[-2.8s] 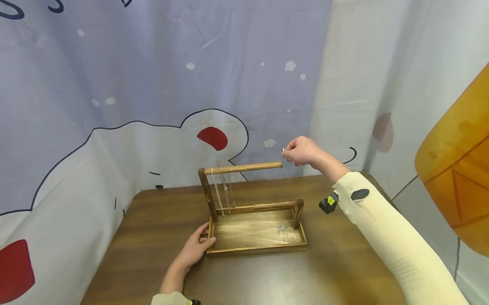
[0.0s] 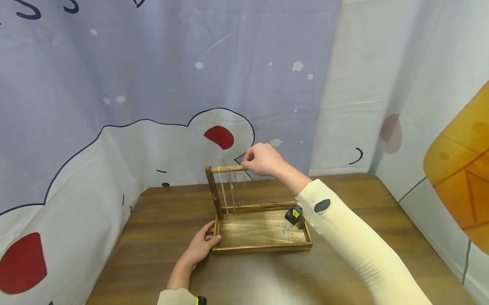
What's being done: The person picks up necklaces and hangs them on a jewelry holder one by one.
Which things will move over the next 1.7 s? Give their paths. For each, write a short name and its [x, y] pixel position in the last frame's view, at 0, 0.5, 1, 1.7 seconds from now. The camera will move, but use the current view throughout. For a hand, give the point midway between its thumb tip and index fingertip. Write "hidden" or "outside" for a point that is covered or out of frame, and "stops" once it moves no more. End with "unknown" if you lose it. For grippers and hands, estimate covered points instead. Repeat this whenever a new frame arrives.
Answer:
right hand: [241, 166] [241, 166] [239, 165] [251, 183]

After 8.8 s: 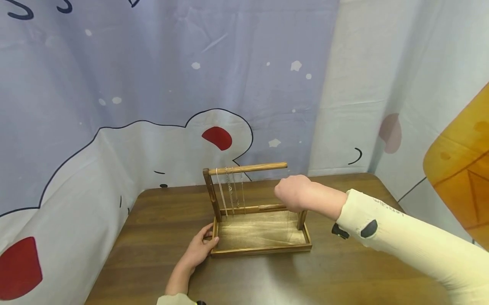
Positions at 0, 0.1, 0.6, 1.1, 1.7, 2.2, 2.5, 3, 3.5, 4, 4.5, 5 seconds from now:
long silver chain necklace: [286, 220] [286, 220] [273, 210] [268, 199] [275, 174] [288, 157] [295, 158] [291, 174] [286, 183] [289, 183] [291, 183] [272, 190]
right hand: [285, 199] [286, 199] [275, 192] [263, 178] [271, 146] [282, 126] [288, 127] [288, 146] [282, 157] [283, 158] [284, 158] [268, 167]

